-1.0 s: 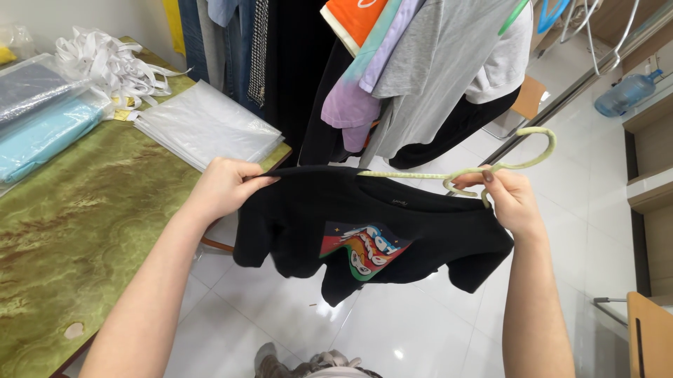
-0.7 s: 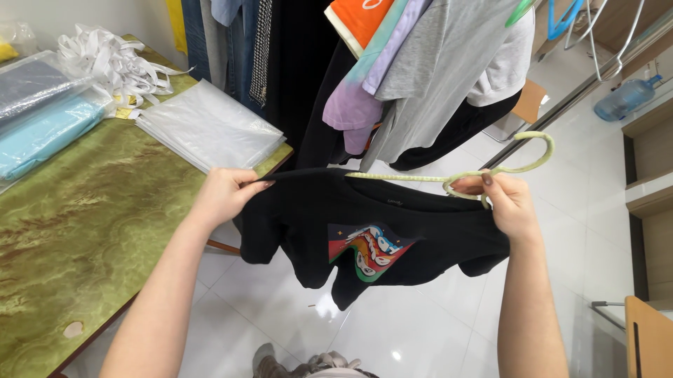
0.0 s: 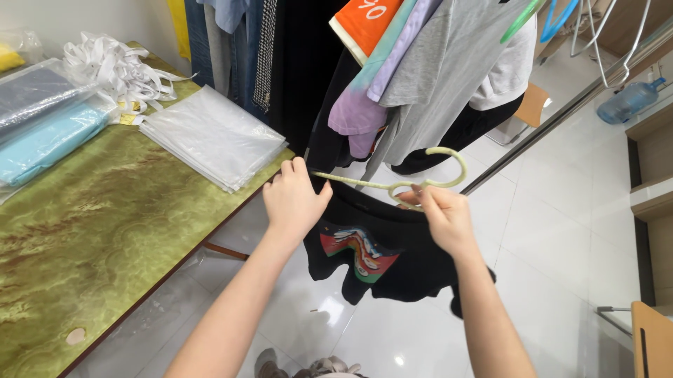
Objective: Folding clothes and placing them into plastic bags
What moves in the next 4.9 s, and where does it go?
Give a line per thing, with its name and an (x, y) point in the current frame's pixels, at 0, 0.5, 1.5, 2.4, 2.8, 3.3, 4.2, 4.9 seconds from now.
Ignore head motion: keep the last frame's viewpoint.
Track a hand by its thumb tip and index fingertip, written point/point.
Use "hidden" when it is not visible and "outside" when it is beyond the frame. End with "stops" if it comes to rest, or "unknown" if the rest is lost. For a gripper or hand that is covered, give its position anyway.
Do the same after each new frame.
black printed T-shirt: (373, 242) (370, 251) (354, 233) (337, 256) (279, 230) (328, 231) (345, 185) (387, 151)
pale green plastic hanger: (402, 193) (400, 194) (404, 201) (444, 170) (492, 200) (500, 176) (490, 33) outside
left hand: (326, 187)/(303, 171) (308, 178)/(298, 170) (284, 161)/(288, 165) (307, 187)/(311, 190) (321, 194)/(325, 199) (342, 173)/(345, 177) (379, 136)/(384, 134) (391, 109)/(395, 114)
right hand: (415, 191)/(399, 198) (410, 191)/(395, 200) (422, 202)/(407, 204) (500, 188)/(463, 198) (529, 173)/(505, 196) (522, 123)/(504, 166) outside/(520, 2) outside

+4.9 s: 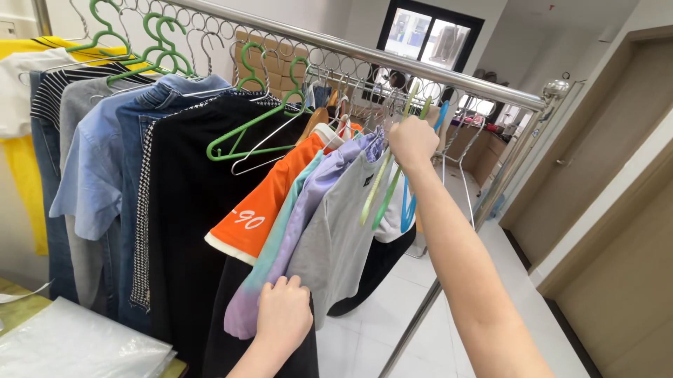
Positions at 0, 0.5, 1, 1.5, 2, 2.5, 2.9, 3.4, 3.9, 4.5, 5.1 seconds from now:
black printed T-shirt: (298, 359) (288, 367) outside outside outside outside outside hidden outside outside outside
pale green plastic hanger: (387, 163) (390, 164) (368, 174) hidden hidden hidden hidden hidden hidden hidden hidden
left hand: (294, 304)/(299, 309) (295, 302)/(300, 305) (269, 314)/(265, 315) outside outside outside unknown
right hand: (400, 124)/(403, 139) (399, 132)/(401, 146) (379, 196)/(398, 219) outside outside outside outside outside outside outside outside

